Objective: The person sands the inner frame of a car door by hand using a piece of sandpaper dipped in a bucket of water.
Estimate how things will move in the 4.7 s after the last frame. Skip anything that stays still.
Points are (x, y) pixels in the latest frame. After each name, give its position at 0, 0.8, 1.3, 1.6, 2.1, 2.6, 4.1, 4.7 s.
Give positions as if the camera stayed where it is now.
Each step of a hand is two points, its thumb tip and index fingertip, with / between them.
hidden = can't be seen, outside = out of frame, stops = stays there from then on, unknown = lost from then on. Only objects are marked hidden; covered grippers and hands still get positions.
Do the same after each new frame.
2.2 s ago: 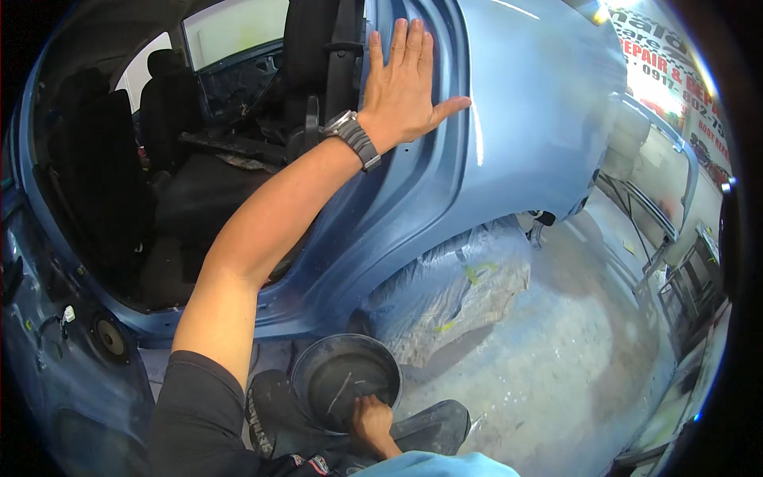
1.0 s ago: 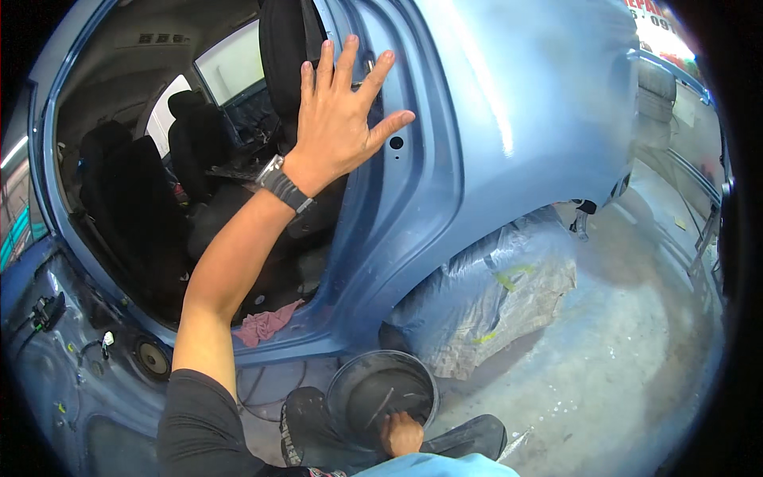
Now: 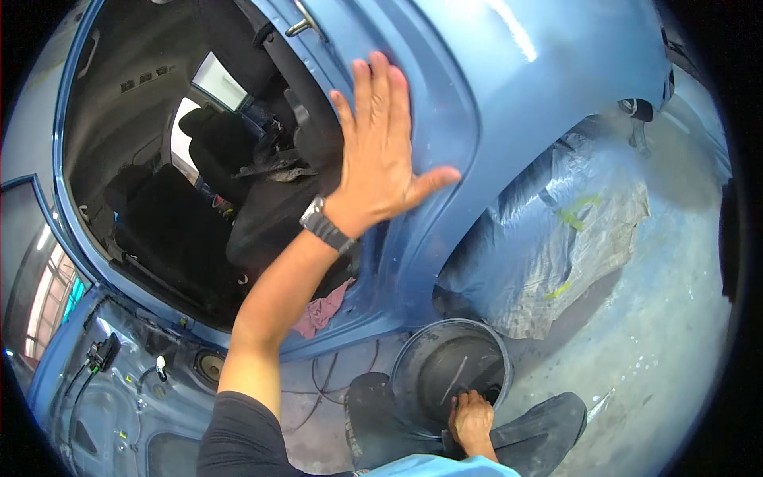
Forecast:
folded gray and yellow sandpaper: hidden hidden hidden (434, 63) (442, 169) (453, 96) (425, 100) (425, 101)
left hand: (458, 174)/(393, 70) (397, 281)/(367, 249) (392, 278)/(366, 250) (397, 277)/(377, 250) (385, 278)/(371, 254) (382, 278)/(368, 256) (334, 64)/(309, 12) (294, 10)/outside
right hand: (454, 401)/(461, 404) (466, 382)/(471, 375) (480, 356)/(479, 343) (424, 139)/(408, 81) (417, 203)/(419, 153) (417, 174)/(423, 117) (400, 166)/(396, 113) (403, 166)/(398, 112)

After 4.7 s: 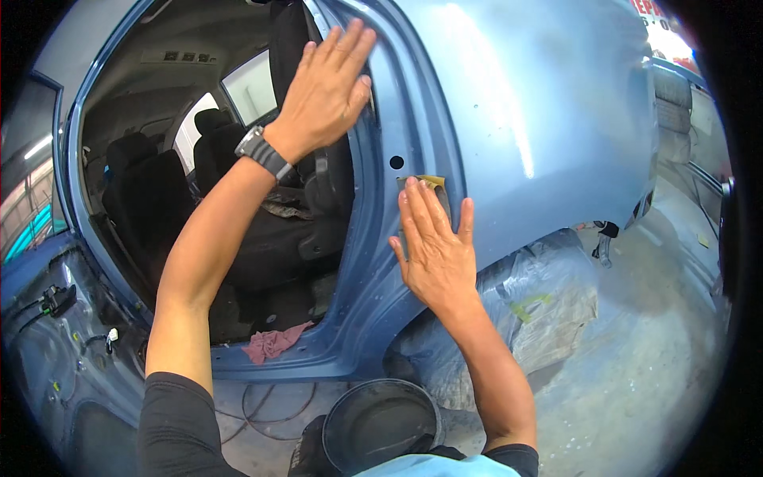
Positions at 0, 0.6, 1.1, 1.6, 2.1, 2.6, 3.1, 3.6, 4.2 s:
folded gray and yellow sandpaper: (430, 192) (435, 192) (449, 193) (412, 257) (456, 189) (429, 227) (441, 215) (441, 197) (448, 195)
left hand: (362, 79)/(371, 30) (385, 139)/(392, 82) (385, 213)/(396, 157) (349, 353)/(332, 321) stops
right hand: (396, 239)/(407, 194) (399, 239)/(411, 192) (411, 246)/(421, 204) (390, 287)/(398, 246) (413, 249)/(427, 204) (400, 262)/(411, 218) (401, 257)/(414, 214) (401, 244)/(414, 199) (403, 242)/(420, 199)

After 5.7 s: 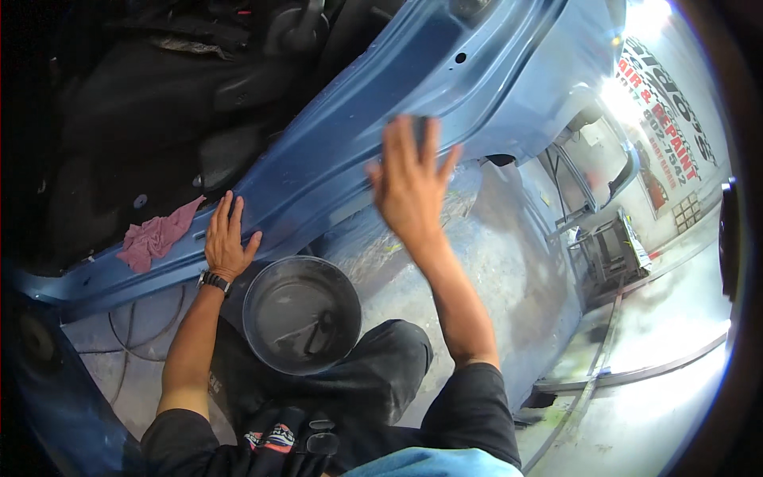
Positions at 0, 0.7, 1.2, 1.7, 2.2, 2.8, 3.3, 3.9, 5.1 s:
folded gray and yellow sandpaper: (417, 129) (409, 130) (377, 165) (443, 132) (350, 231) (404, 226) (441, 162) (402, 160) (359, 172)
right hand: (389, 153)/(408, 119) (380, 155)/(401, 119) (355, 193)/(375, 158) (388, 158)/(422, 132) (338, 252)/(350, 228) (405, 243)/(409, 224) (431, 189)/(447, 161) (364, 208)/(363, 175) (358, 218)/(339, 188)

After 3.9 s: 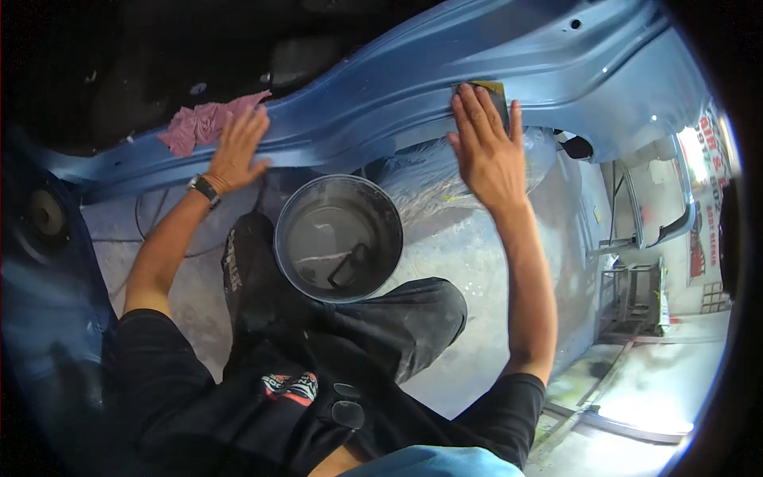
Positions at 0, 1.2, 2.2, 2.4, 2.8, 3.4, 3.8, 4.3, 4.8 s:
folded gray and yellow sandpaper: (490, 99) (443, 98) (363, 133) (365, 136) (397, 190) (339, 228) (304, 205) (251, 171) (228, 173)
pink cloth: (203, 124) (203, 124) (204, 123) (208, 124) (207, 162) (278, 148) (116, 171) stops
right hand: (439, 135)/(446, 102) (429, 145)/(417, 109) (356, 173)/(344, 144) (355, 175)/(348, 148) (403, 210)/(400, 190) (340, 226)/(338, 226) (333, 262)/(334, 258) (279, 196)/(256, 169) (249, 211)/(231, 178)

